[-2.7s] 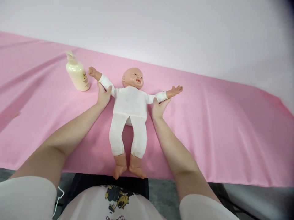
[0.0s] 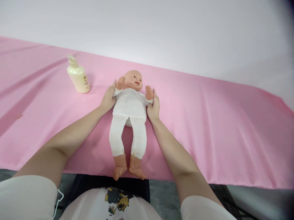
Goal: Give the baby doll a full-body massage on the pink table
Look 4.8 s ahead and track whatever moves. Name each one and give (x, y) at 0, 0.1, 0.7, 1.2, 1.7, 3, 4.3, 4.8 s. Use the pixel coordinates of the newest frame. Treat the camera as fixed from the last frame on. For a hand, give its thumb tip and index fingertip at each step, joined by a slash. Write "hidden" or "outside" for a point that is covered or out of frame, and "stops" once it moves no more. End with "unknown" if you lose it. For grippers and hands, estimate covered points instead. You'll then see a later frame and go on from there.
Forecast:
left hand: (119, 93)/(116, 79) (118, 95)/(121, 84) (115, 96)/(120, 87) (114, 93)/(106, 84) (117, 93)/(111, 78) (109, 85)/(98, 77) (117, 94)/(120, 84) unknown
right hand: (149, 100)/(155, 88) (148, 102)/(148, 90) (148, 104)/(148, 94) (149, 98)/(167, 92) (150, 99)/(163, 86) (153, 99)/(173, 95) (146, 101)/(146, 91) (150, 97)/(167, 91)

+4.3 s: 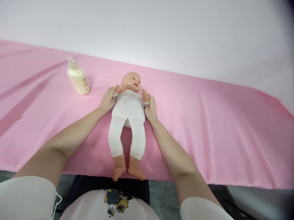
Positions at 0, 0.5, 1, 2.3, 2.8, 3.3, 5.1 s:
right hand: (145, 102)/(145, 93) (149, 98)/(166, 93) (148, 98)/(166, 88) (148, 101)/(155, 92) (147, 99)/(164, 90) (148, 101)/(156, 86) (145, 100)/(152, 91)

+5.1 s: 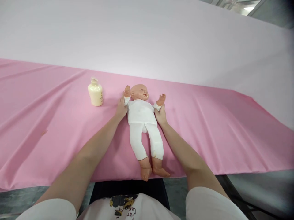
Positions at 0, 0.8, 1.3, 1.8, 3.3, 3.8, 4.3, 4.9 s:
left hand: (127, 104)/(124, 92) (127, 107)/(133, 99) unknown
right hand: (154, 107)/(159, 99) (154, 110)/(150, 103) (159, 106)/(162, 101) (158, 107)/(161, 99) unknown

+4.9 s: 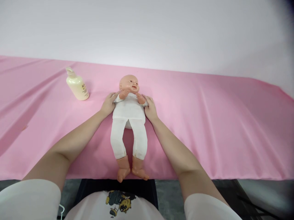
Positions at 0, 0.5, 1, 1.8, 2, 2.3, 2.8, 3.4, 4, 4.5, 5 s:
left hand: (115, 101)/(121, 92) (112, 96)/(105, 87) (114, 95)/(104, 84) (116, 100)/(119, 91) (113, 97)/(109, 87) (112, 93)/(100, 83) (116, 95)/(107, 83) (115, 96)/(114, 92) (112, 98)/(112, 90) (118, 104)/(115, 102) (116, 101)/(113, 94)
right hand: (145, 104)/(141, 95) (150, 100)/(157, 91) (151, 101)/(162, 89) (145, 104)/(144, 94) (150, 103)/(156, 93) (151, 101)/(166, 91) (150, 99)/(156, 88) (144, 100)/(145, 93) (146, 100)/(149, 93) (146, 106)/(148, 105) (149, 103)/(149, 99)

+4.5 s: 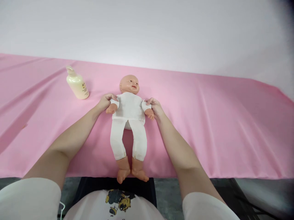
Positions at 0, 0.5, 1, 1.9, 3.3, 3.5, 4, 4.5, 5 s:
left hand: (118, 103)/(115, 101) (115, 100)/(113, 93) (114, 96)/(115, 92) (113, 100)/(113, 93) (114, 96)/(113, 91) (114, 96)/(114, 92) (115, 96)/(115, 90) (116, 97)/(116, 91) (115, 99)/(114, 94)
right hand: (146, 105)/(148, 104) (149, 102)/(149, 99) (147, 98)/(147, 98) (147, 103)/(148, 98) (147, 96)/(150, 96) unknown

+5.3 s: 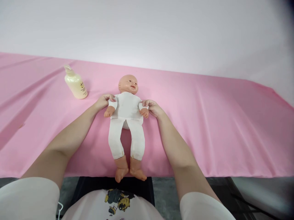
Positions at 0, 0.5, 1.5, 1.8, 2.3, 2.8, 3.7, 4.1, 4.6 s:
left hand: (115, 104)/(112, 102) (114, 95)/(109, 85) (114, 89)/(109, 84) (124, 110)/(122, 109) (120, 79)/(121, 77) (116, 88)/(116, 86) (122, 115)/(127, 115) (120, 77)/(121, 74) (115, 85)/(117, 83)
right hand: (145, 109)/(147, 107) (145, 97)/(149, 89) (151, 92)/(153, 85) (137, 108)/(136, 108) (145, 82)/(144, 82) (135, 88)/(135, 90) (138, 116)/(132, 112) (142, 83)/(140, 79) unknown

